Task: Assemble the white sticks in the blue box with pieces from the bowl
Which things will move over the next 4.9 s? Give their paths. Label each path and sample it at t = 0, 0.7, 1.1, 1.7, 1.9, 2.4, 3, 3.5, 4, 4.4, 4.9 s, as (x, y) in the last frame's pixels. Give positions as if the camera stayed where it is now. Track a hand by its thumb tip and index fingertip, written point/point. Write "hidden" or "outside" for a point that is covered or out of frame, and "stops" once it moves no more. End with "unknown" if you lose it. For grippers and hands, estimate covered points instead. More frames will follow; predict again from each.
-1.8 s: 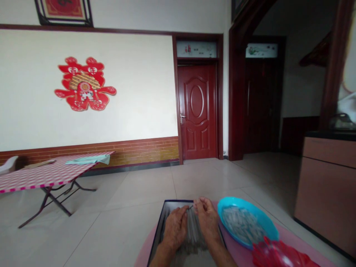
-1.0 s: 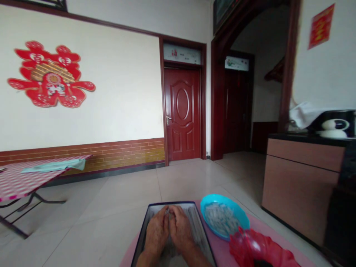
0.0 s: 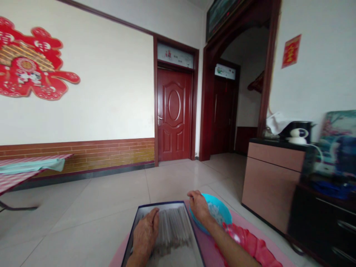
small translucent white pen cap: hidden (197, 206) (183, 192) (164, 208) stops
left hand: (156, 214)/(158, 209) (158, 216)/(161, 212) (158, 216)/(160, 211) (157, 217)/(160, 211) (158, 218)/(161, 211) (158, 220)/(161, 213) (156, 215)/(159, 207) (157, 218)/(161, 211) (157, 218)/(161, 211) (157, 216)/(163, 216) (158, 216)/(163, 216)
right hand: (193, 199)/(186, 197) (200, 207)/(195, 208) (185, 196)/(180, 192) (168, 209)/(163, 205) (169, 211)/(163, 209) (166, 211)/(164, 206) (163, 211)/(161, 205) (165, 207)/(163, 204) stops

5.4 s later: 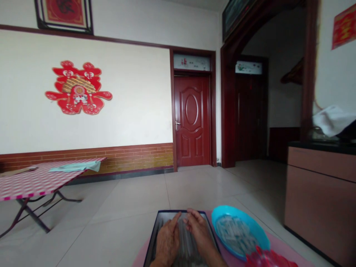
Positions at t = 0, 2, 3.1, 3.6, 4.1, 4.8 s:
translucent white pen barrel: (180, 215) (187, 227) (189, 228) (188, 230) (186, 230) (172, 240)
left hand: (175, 225)/(181, 214) (182, 234)/(190, 224) (188, 235)/(193, 228) (188, 236)/(193, 230) unknown
right hand: (189, 213)/(186, 210) (252, 257)/(247, 258) (194, 228)/(189, 226) stops

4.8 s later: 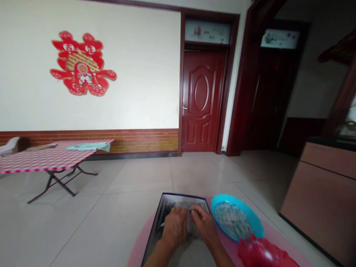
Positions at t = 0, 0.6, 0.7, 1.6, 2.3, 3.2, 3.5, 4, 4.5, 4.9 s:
left hand: (185, 215)/(188, 215) (185, 217)/(190, 214) (185, 216)/(190, 214) (187, 220)/(191, 218) stops
right hand: (192, 211)/(189, 211) (192, 211)/(189, 212) (191, 211)/(188, 212) (193, 209)/(191, 218) (194, 212)/(191, 217) (192, 210)/(190, 217) (193, 210)/(190, 219) stops

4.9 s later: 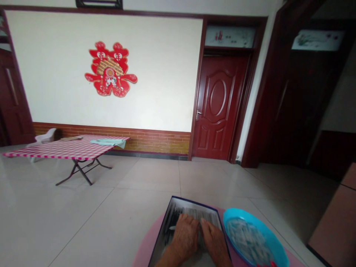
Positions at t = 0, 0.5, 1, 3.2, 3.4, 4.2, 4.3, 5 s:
translucent white pen barrel: (183, 227) (186, 222) (186, 213) (198, 218) (197, 217) (202, 219) stops
left hand: (196, 229)/(199, 230) (194, 217)/(195, 226) unknown
right hand: (203, 221)/(199, 230) (211, 216)/(208, 225) (193, 225)/(192, 237) (203, 214)/(201, 210) (202, 215)/(201, 212) (209, 212)/(210, 212) (208, 213)/(208, 212) (207, 211)/(204, 208)

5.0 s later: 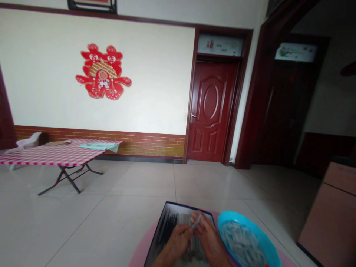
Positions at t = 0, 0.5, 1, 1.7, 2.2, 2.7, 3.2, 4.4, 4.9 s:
translucent white pen barrel: hidden hidden hidden hidden hidden hidden hidden (190, 226) (174, 206)
left hand: (195, 226)/(193, 241) (195, 226)/(193, 241) (191, 228)/(192, 241) (189, 232)/(191, 236) (187, 232)/(191, 229) outside (173, 240)/(174, 241) (186, 231)/(190, 226) (175, 211)/(178, 203)
right hand: (201, 215)/(198, 212) (200, 215)/(199, 214) (199, 217)/(198, 216) (198, 218)/(198, 219) (204, 215)/(202, 215) (206, 214)/(204, 214) (197, 222)/(193, 219) (196, 219)/(194, 215) (187, 228)/(183, 225)

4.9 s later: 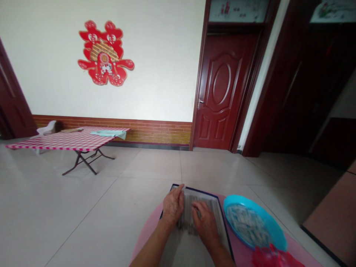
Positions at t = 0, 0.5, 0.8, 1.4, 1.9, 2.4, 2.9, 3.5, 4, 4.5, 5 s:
translucent white pen barrel: (181, 188) (179, 188) (178, 190) (185, 197) (178, 205) (187, 205) (195, 202) stops
thin black pen refill: hidden hidden (183, 206) (200, 198) (204, 199) (206, 201) hidden hidden hidden hidden hidden
small translucent white pen cap: hidden hidden hidden hidden hidden hidden hidden hidden hidden (216, 197) (200, 198)
left hand: (182, 193)/(184, 186) (178, 190)/(180, 185) (178, 191)/(179, 186) (186, 199)/(190, 193) (188, 202)/(193, 198) (197, 205)/(202, 201) (195, 204)/(198, 196) (191, 203)/(196, 196) (192, 204)/(197, 198) stops
right hand: (193, 208)/(190, 205) (180, 220)/(176, 222) (180, 220)/(175, 220) (216, 198)/(214, 197) (224, 198)/(222, 198) (213, 198)/(210, 199) (203, 205)/(197, 200) (230, 208)/(226, 206) (241, 217)/(246, 220) (218, 198)/(217, 197) (202, 197)/(201, 194)

